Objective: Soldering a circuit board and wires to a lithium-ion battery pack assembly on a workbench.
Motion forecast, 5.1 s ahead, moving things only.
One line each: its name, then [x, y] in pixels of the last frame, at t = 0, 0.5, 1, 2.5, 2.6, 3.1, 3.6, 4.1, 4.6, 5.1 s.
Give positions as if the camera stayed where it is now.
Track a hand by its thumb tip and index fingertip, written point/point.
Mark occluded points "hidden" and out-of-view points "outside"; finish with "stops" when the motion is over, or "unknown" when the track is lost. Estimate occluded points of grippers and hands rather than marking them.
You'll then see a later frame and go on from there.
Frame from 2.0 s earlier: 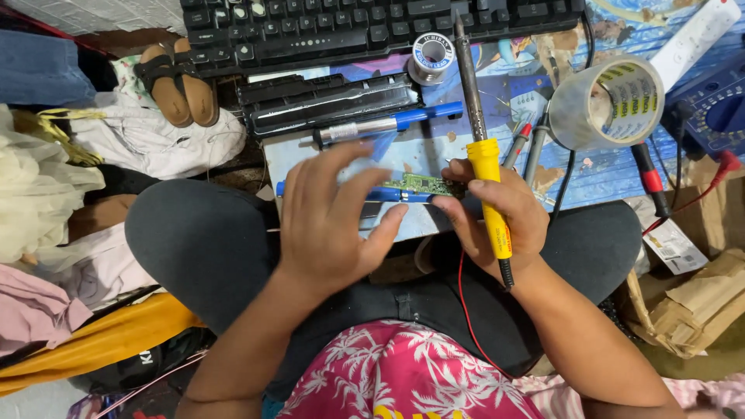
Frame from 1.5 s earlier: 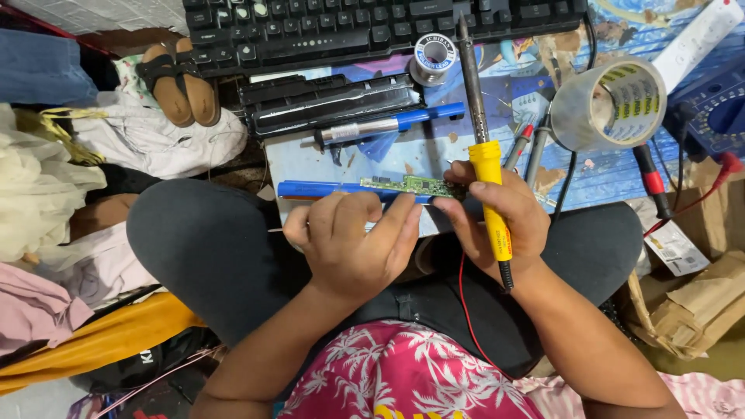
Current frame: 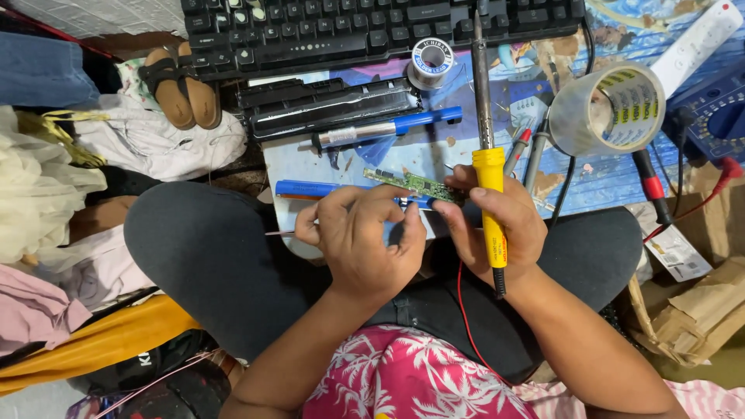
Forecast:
yellow soldering iron: [488, 163] [486, 164] [487, 165] [482, 173] [481, 173] [494, 171] [537, 181] [522, 180] [492, 173] [500, 145]
blue battery pack with green circuit board: [378, 185] [379, 184] [378, 186] [375, 201] [374, 201] [380, 198] [383, 200] [380, 205] [383, 207] [388, 196]
left hand: [407, 201]/[394, 217] [407, 199]/[388, 204] [411, 196]/[396, 204] [374, 214]/[361, 194] [375, 214]/[362, 180] [375, 212]/[379, 181] [376, 215]/[379, 190] [371, 222]/[377, 203] [376, 210]/[387, 194] [382, 205]/[397, 170]
right hand: [441, 210]/[476, 195] [440, 211]/[476, 198] [441, 211]/[475, 198] [438, 225]/[472, 206] [439, 224]/[473, 207] [444, 224]/[483, 206] [513, 241]/[529, 223] [485, 237]/[517, 223] [448, 232]/[482, 206] [453, 209]/[484, 176]

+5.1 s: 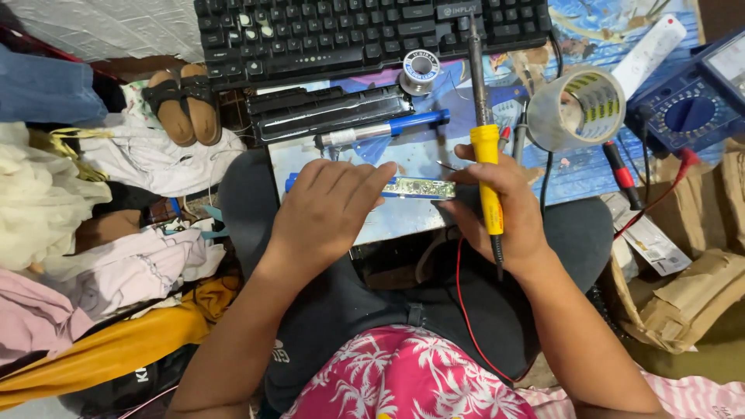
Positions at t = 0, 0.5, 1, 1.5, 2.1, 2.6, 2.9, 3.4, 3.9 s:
yellow soldering iron: [484, 139] [534, 119] [559, 91] [556, 100] [549, 103] [539, 120] [539, 121] [536, 122] [520, 137]
blue battery pack with green circuit board: [387, 187] [409, 190] [410, 176] [412, 179] [419, 176] [434, 179] [455, 177] [463, 178] [413, 186]
left hand: [381, 195]/[393, 163] [419, 199]/[440, 149] [436, 195]/[446, 156] [458, 178]/[461, 155] [451, 186]/[461, 149] [457, 188]/[465, 161] [460, 187]/[464, 167] [456, 184]/[472, 157] [440, 197]/[442, 149]
right hand: [445, 200]/[471, 167] [462, 210]/[530, 154] [468, 200]/[554, 143] [467, 198]/[550, 150] [465, 197]/[545, 149] [466, 204]/[538, 162] [464, 206]/[537, 163] [459, 209]/[534, 164] [459, 214]/[515, 173]

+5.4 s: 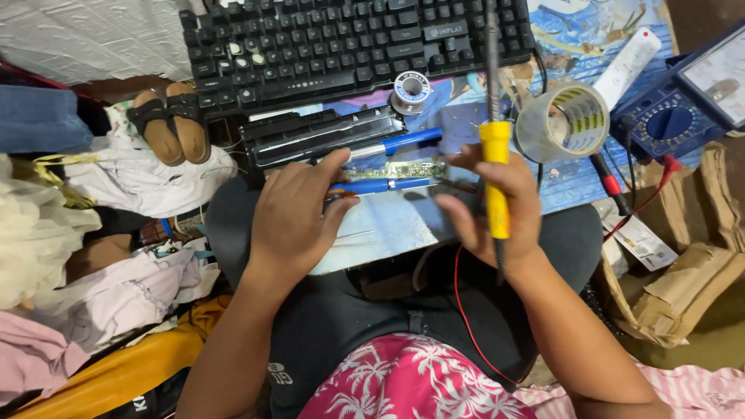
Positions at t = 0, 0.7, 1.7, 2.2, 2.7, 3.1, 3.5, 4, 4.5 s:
yellow soldering iron: [495, 135] [634, 133] [519, 137] [535, 156] [507, 173] [508, 174] [500, 176] stops
blue battery pack with green circuit board: [367, 179] [380, 202] [377, 221] [380, 220] [379, 223] [379, 223] [375, 221] [371, 222] [369, 226]
roll of clear tape: [563, 122] [551, 134] [423, 177] stops
left hand: [355, 199]/[346, 151] [365, 219]/[360, 176] [367, 231]/[367, 189] [367, 230]/[372, 192] [370, 232]/[373, 193] [371, 233]/[373, 196] [360, 227]/[363, 198] [362, 234]/[360, 194] [366, 236]/[362, 190]
right hand: [442, 199]/[484, 166] [554, 179]/[614, 172] [481, 208]/[522, 172] [492, 232]/[539, 195] [457, 242]/[507, 204] [455, 243]/[507, 206] [451, 239]/[499, 208] [449, 242]/[498, 213] [446, 246]/[497, 214]

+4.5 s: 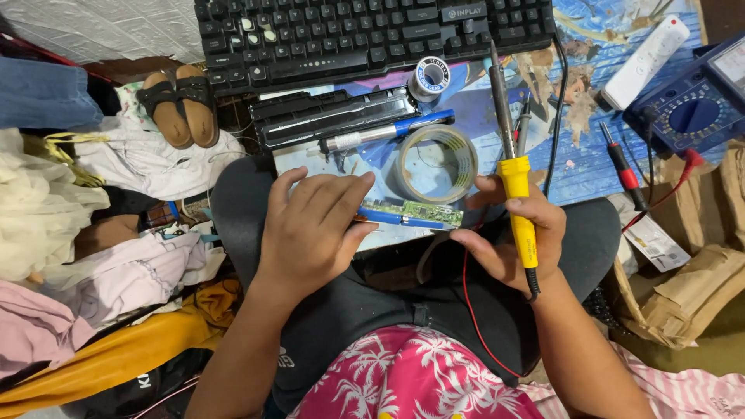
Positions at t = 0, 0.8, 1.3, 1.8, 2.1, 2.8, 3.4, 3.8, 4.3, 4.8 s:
yellow soldering iron: [513, 170] [502, 173] [506, 176] [540, 183] [552, 186] [538, 186] [536, 184] [546, 188] [564, 177] [564, 143]
left hand: [376, 222]/[373, 175] [364, 219]/[368, 177] [369, 217]/[368, 168] [370, 223]/[359, 181] [402, 232]/[403, 217] [407, 217]/[415, 220] [400, 223]/[404, 230] [315, 214]/[315, 206] [354, 180]/[354, 169] [390, 107]/[428, 117]
right hand: [456, 236]/[511, 205] [451, 238]/[498, 204] [454, 242]/[503, 207] [519, 248]/[540, 221] [535, 247]/[550, 224] [515, 247]/[535, 222] [515, 245]/[534, 220] [538, 243]/[540, 226] [559, 230]/[561, 214] [508, 207]/[555, 181]

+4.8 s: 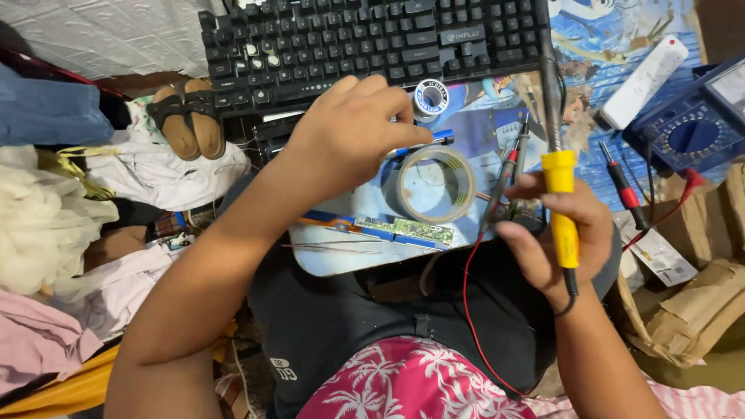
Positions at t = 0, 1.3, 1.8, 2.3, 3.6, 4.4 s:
yellow soldering iron: [559, 165] [509, 149] [540, 146] [532, 92] [553, 112] [503, 125]
spool of solder wire: [430, 101] [425, 94] [432, 99] [438, 102] [434, 113] [409, 128]
left hand: [388, 128]/[425, 138] [381, 111]/[392, 107] [407, 115]/[405, 121] [411, 117]/[409, 134] [444, 185]/[459, 148] [404, 187]/[410, 190]
right hand: [505, 227]/[550, 203] [459, 217]/[501, 186] [479, 209]/[532, 184] [502, 157]/[512, 130] [482, 189]/[543, 161] [439, 203]/[498, 171]

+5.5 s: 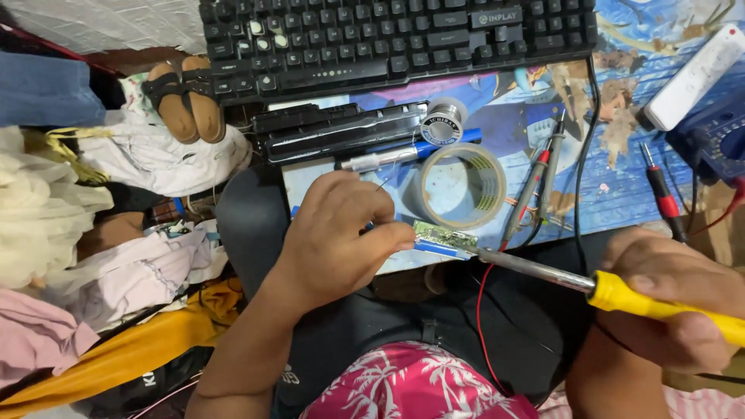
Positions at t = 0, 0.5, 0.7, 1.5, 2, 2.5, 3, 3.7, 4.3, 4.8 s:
yellow soldering iron: [610, 292] [587, 294] [581, 294] [569, 289] [569, 289] [568, 289] [570, 289] [567, 288] [571, 288] [596, 280]
left hand: [407, 223]/[403, 235] [406, 228]/[406, 241] [404, 228]/[409, 244] [405, 224]/[409, 242] [404, 225]/[409, 242] [412, 227]/[409, 241] [407, 226]/[407, 241] [406, 225]/[408, 241] [411, 227]/[406, 241] [388, 201]/[389, 201]
right hand: [686, 320]/[632, 288] [657, 318]/[611, 288] [645, 316]/[603, 289] [628, 309]/[592, 280] [629, 309]/[593, 281] [627, 309]/[590, 279] [634, 310]/[595, 281] [625, 309]/[589, 279] [633, 308]/[596, 281] [660, 305]/[621, 276]

